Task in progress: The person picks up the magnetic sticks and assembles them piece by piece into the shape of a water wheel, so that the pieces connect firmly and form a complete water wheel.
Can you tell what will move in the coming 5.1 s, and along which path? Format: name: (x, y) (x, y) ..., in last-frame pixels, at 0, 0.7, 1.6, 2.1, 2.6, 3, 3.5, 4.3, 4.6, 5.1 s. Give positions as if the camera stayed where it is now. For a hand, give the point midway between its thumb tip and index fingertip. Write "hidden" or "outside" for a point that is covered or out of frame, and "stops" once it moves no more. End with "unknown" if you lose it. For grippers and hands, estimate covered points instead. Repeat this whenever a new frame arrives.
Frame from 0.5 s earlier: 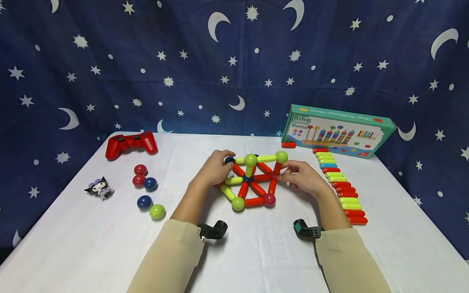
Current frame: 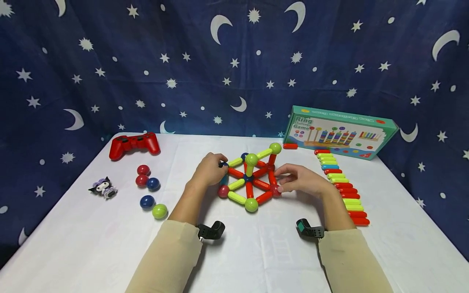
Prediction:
red magnetic stick: (290, 146) (290, 146) (290, 146) (290, 152) (286, 148) (273, 157) stops
left hand: (228, 164) (228, 169) (230, 170) (231, 170) (230, 168) (249, 154) (260, 158) stops
right hand: (278, 183) (280, 174) (290, 153) (292, 154) (286, 154) (274, 161) (271, 160) (334, 191) (359, 214) (361, 224)

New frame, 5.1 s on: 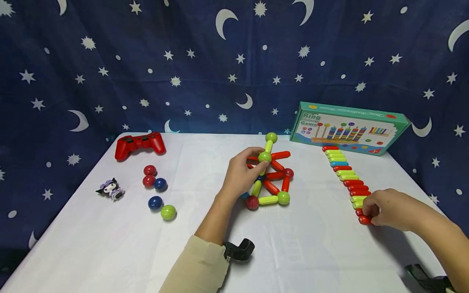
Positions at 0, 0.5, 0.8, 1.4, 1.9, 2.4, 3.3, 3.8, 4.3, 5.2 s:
red magnetic stick: (366, 221) (361, 224) (341, 201) (300, 159) (288, 166) (291, 166) (290, 166) (291, 165) (291, 164) hidden
green magnetic ball: (169, 212) (169, 212) (169, 212) (169, 212) (169, 212) (169, 212) (170, 212) (212, 175) (295, 142) (296, 155)
left hand: (267, 157) (268, 157) (268, 157) (268, 157) (268, 158) (257, 158) (174, 212) (216, 177) (299, 144) (300, 155)
right hand: (373, 222) (362, 225) (344, 206) (299, 162) (289, 164) stops

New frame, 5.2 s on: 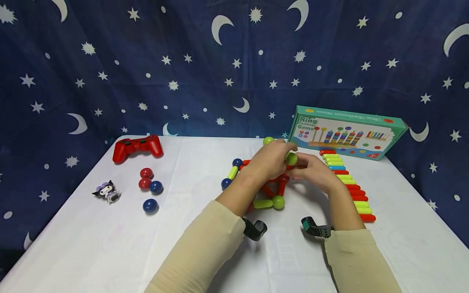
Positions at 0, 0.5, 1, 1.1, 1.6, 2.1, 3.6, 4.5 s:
magnetic stick and ball wheel structure: (264, 183) (264, 184) (255, 180) (255, 180) (255, 180) (256, 176) stops
red magnetic stick: (276, 160) (276, 160) (276, 160) (276, 160) (275, 160) (271, 152) (266, 148) (266, 148)
red magnetic stick: hidden hidden (286, 170) (286, 170) (286, 169) (279, 158) (268, 154) hidden
green magnetic ball: (292, 159) (291, 159) (290, 159) (290, 159) (290, 159) (282, 147) (270, 140) (269, 140)
left hand: (294, 158) (293, 154) (242, 138) (236, 145) (238, 160) (233, 164) (264, 160) (264, 159)
right hand: (287, 168) (287, 168) (294, 172) (295, 179) (279, 203) (282, 191) (311, 169) (374, 217)

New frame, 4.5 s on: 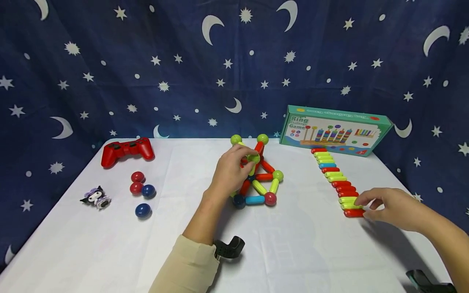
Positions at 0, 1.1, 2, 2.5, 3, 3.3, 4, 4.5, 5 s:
red magnetic stick: (355, 213) (301, 181) (268, 156) stops
yellow-green magnetic stick: (351, 206) (351, 206) (351, 206) (351, 206) (351, 206) (351, 206) (320, 196) (285, 163) (279, 166)
right hand: (365, 212) (303, 187) (269, 158) (281, 157) (340, 189) (356, 204) (321, 200) (287, 165) (281, 165)

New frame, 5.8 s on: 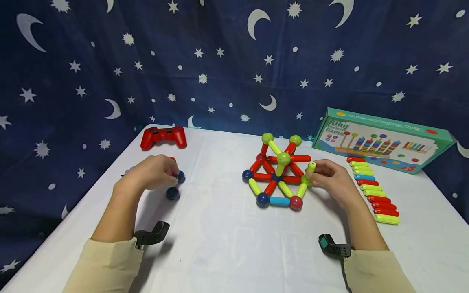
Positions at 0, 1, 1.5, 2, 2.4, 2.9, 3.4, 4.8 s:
red magnetic stick: (292, 153) (292, 153) (292, 153) (292, 153) (292, 153) (292, 153) (292, 153) (274, 147)
green magnetic ball: (295, 141) (295, 141) (295, 141) (297, 140) (297, 140) (296, 140) (296, 141) (277, 137)
red magnetic stick: (301, 159) (301, 159) hidden hidden hidden (304, 159) (301, 160) (297, 150)
yellow-green magnetic stick: (311, 169) (311, 171) (312, 170) (312, 170) (313, 170) (312, 171) (312, 171) (302, 155)
blue magnetic ball: (172, 194) (276, 148) (328, 153) (323, 160) (318, 161) (317, 160) (317, 159) (305, 142)
left hand: (181, 179) (278, 147) (334, 153) (329, 162) (321, 162) (305, 147) (256, 153) (256, 160)
right hand: (311, 170) (312, 170) (313, 170) (313, 169) (312, 172) (311, 176) (314, 189) (310, 187)

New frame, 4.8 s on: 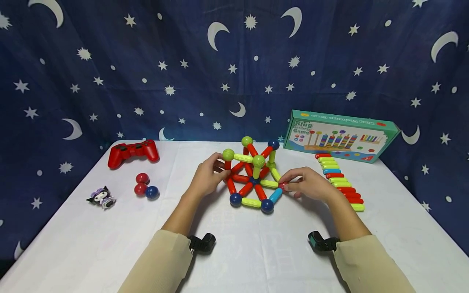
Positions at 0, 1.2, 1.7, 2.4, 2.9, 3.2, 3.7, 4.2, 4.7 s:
yellow-green magnetic stick: (358, 208) (358, 208) (354, 209) (323, 187) (301, 171) (284, 162) (276, 158) stops
right hand: (283, 186) (354, 202) (361, 215) unknown

